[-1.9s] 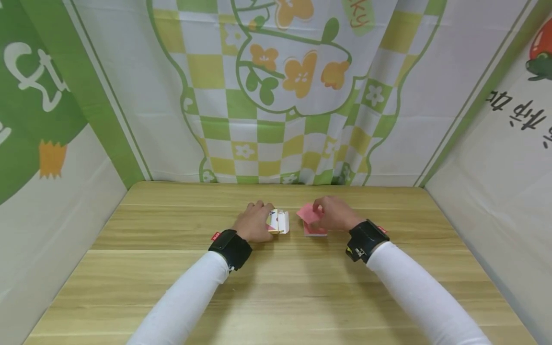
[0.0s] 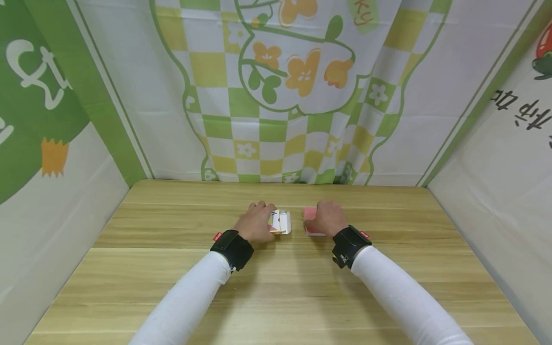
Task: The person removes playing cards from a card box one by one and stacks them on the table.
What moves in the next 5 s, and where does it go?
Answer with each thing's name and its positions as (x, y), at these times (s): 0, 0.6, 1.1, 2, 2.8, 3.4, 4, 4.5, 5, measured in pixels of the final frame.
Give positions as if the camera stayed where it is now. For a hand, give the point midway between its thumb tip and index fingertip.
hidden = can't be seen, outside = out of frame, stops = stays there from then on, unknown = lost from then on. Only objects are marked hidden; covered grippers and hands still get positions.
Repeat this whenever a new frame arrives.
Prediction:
red-backed playing card: hidden hidden hidden hidden (288, 221) (292, 220) (292, 222) (291, 221) (299, 221)
right hand: (305, 221) (305, 222) (304, 221) (279, 220) (284, 224) (293, 221) (283, 224) (286, 225) (296, 224)

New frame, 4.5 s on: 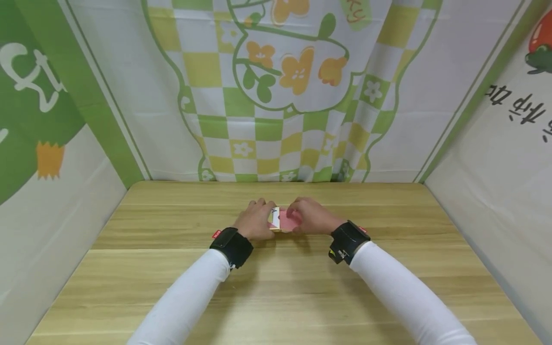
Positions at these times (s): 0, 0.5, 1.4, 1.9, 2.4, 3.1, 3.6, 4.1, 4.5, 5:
red-backed playing card: (288, 219) (292, 219) (305, 210) (306, 211) (303, 211) (300, 212) (302, 212) (310, 213) stops
right hand: (283, 223) (294, 223) (304, 218) (303, 219) (302, 219) (302, 220) (302, 220) (294, 213) (275, 216) (274, 216)

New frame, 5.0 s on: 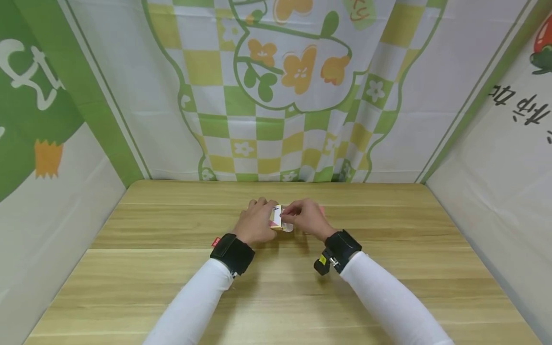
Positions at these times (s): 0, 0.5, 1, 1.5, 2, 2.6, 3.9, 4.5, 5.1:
white playing card box: (275, 217) (275, 215) (271, 214) (271, 215) (271, 216) (272, 217) (266, 216) (265, 214) (264, 212)
red-backed playing card: hidden hidden (286, 215) (285, 217) (286, 218) (287, 219) (300, 213) (306, 211) (309, 213)
left hand: (268, 217) (267, 216) (262, 216) (262, 217) (262, 218) (262, 218) (255, 216) (255, 214) (255, 212)
right hand: (274, 216) (276, 216) (284, 215) (277, 219) (276, 220) (278, 223) (296, 216) (297, 210) (301, 214)

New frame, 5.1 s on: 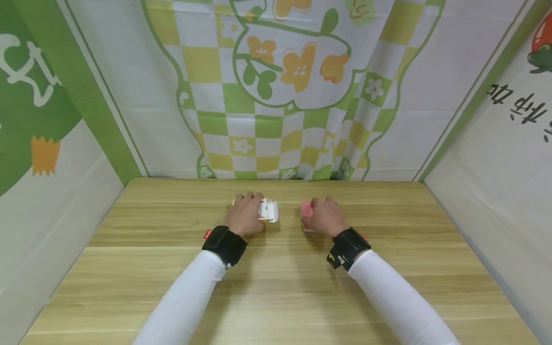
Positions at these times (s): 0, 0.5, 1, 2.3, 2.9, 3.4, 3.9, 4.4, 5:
right hand: (300, 212) (300, 216) (300, 217) (299, 218) (300, 218) (300, 217) (284, 209) (269, 214) (272, 216)

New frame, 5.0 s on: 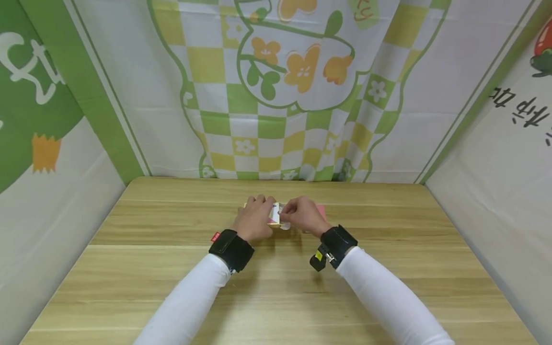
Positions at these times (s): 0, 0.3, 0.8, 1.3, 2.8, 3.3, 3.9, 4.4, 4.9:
white playing card box: (273, 214) (275, 214) (276, 214) (278, 214) (263, 210) stops
red-backed playing card: hidden (283, 212) (293, 216) (295, 216) (309, 211) (317, 207) (317, 211) stops
left hand: (264, 215) (265, 215) (265, 214) (268, 216) (253, 210) stops
right hand: (274, 216) (277, 217) (289, 215) (280, 218) (300, 215) (309, 210) (306, 210) (303, 214) (302, 217)

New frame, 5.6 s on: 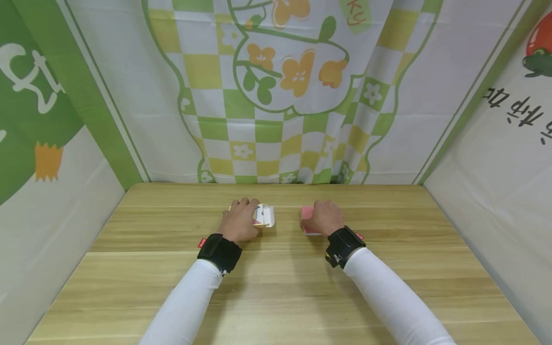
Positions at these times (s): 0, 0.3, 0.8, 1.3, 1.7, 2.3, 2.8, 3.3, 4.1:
red-backed playing card: (308, 215) (306, 214) (305, 214) (305, 216) (314, 226) stops
right hand: (301, 220) (301, 220) (300, 221) (300, 221) (298, 212) (270, 208) (270, 216) (273, 216) (275, 212)

